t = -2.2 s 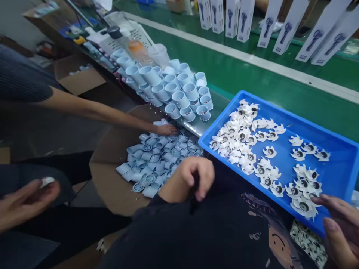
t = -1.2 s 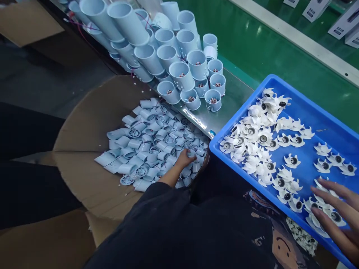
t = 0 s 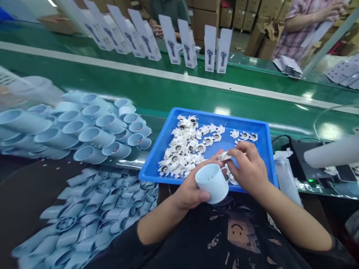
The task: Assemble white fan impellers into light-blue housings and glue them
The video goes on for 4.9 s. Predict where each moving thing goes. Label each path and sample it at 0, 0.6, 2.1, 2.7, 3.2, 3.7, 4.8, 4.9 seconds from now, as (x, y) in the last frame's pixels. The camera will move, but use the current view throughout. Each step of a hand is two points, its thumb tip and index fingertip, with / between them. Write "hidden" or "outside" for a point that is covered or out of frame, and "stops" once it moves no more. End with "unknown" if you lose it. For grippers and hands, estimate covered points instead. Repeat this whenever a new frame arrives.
light-blue housing: (212, 183) (223, 192) (227, 175) (218, 135) (231, 146) (230, 145) (222, 167) (230, 172)
white glue dispenser: (334, 152) (334, 152) (334, 152) (334, 152) (334, 152) (334, 152) (352, 175) (355, 174)
white fan impeller: (227, 156) hidden (228, 175) hidden hidden hidden hidden hidden
left hand: (209, 203)/(222, 167) (219, 206)/(231, 170) (238, 178)/(234, 165) (222, 148)/(220, 125) (233, 142)/(234, 136) (231, 144)/(232, 142) (218, 165)/(228, 151) (234, 183)/(236, 155)
right hand: (230, 157)/(226, 153) (232, 176)/(227, 171) (238, 207)/(230, 177) outside (345, 197)/outside (345, 196)/outside outside/(356, 138) outside/(353, 130)

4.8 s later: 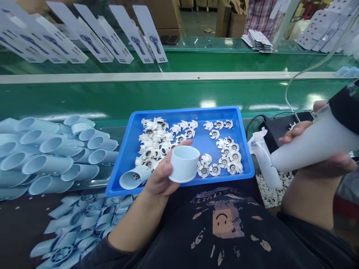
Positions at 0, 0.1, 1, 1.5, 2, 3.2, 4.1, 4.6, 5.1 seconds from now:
light-blue housing: (184, 164) (193, 166) (227, 183) (227, 180) (150, 153) (185, 172) (166, 86) (183, 105) (183, 105)
light-blue housing: (135, 178) (135, 178) (135, 178) (135, 178) (135, 178) (135, 178) (135, 178) (140, 156) (208, 167)
white glue dispenser: (314, 140) (315, 139) (282, 121) (279, 117) (289, 135) (289, 135) (289, 135) (289, 135) (280, 128)
white fan impeller: hidden hidden hidden hidden hidden (191, 171) (168, 86) (171, 105) (171, 105)
left hand: (171, 164)/(193, 144) (195, 177)/(201, 147) (242, 188)/(235, 176) (241, 189)/(238, 169) (175, 164)/(153, 142) (196, 175)/(194, 159) (178, 103)/(166, 84) (138, 163)/(136, 152) (210, 179)/(216, 156)
right hand: (332, 151)/(310, 102) (345, 138)/(305, 94) (216, 139)/(217, 111) (295, 90)/(233, 103) (212, 155)/(210, 147) (190, 171)/(188, 171) (229, 182)/(221, 179) unknown

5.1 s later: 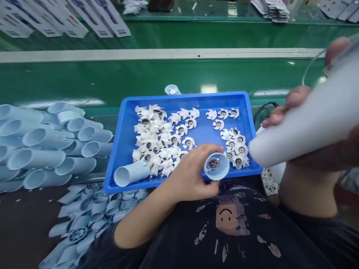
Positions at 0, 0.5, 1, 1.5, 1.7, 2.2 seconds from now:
light-blue housing: (215, 166) (233, 176) (237, 174) (178, 155) (178, 156) (197, 161)
white glue dispenser: (312, 122) (302, 111) (301, 112) (320, 126) stops
left hand: (217, 178)/(224, 152) (249, 179)/(241, 167) (249, 183)/(244, 163) (197, 163)/(186, 147) (198, 163)/(185, 147) (207, 168)/(205, 148)

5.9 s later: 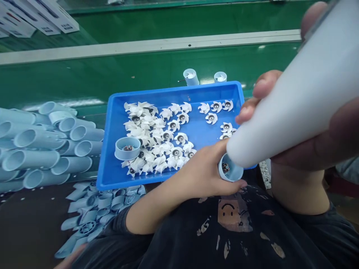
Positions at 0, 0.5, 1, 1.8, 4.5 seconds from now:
light-blue housing: (230, 169) (160, 143) (175, 148) (150, 147) (182, 76)
light-blue housing: (127, 148) (127, 148) (127, 148) (127, 148) (180, 155)
white glue dispenser: (296, 97) (318, 116) (318, 116) (318, 116) (296, 114)
white fan impeller: (204, 108) (204, 108) (204, 108) (205, 118) (181, 74)
left hand: (243, 178)/(245, 149) (181, 147)/(171, 133) (191, 156)/(185, 138) (174, 158)/(160, 126) (189, 169)/(193, 137)
right hand: (226, 124)/(222, 94) (226, 132)/(218, 125) (209, 110)/(203, 105) (208, 120)/(206, 117) unknown

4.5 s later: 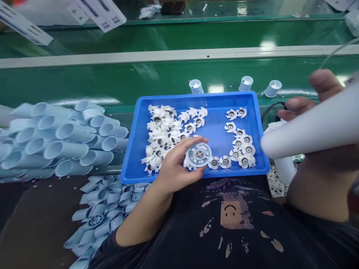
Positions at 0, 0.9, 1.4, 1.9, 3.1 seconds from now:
light-blue housing: (198, 155) (245, 174) (240, 168) (143, 144) (197, 159)
white glue dispenser: (314, 126) (317, 107) (324, 126) (286, 128) (286, 128)
left hand: (208, 169)/(213, 140) (256, 176)/(259, 162) (245, 179)/(249, 150) (160, 158)/(124, 129) (207, 161)/(205, 144)
right hand: (339, 121)/(315, 53) (263, 115)/(256, 97) unknown

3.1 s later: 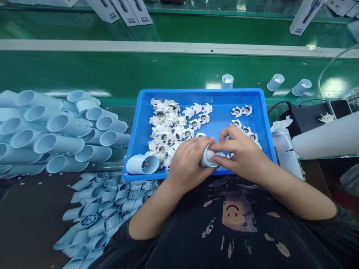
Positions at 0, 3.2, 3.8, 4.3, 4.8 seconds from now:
light-blue housing: (209, 155) (219, 85) stops
light-blue housing: (142, 164) (256, 178) (230, 163) (187, 142) (181, 141)
white glue dispenser: (328, 140) (358, 135) (357, 111) (356, 94) (356, 94)
white fan impeller: (213, 155) (219, 85) stops
white fan impeller: hidden hidden hidden (232, 160) (227, 152)
left hand: (217, 158)/(216, 141) (271, 187)/(263, 171) (241, 177)/(239, 148) (201, 146)/(192, 132) (197, 148)/(178, 126)

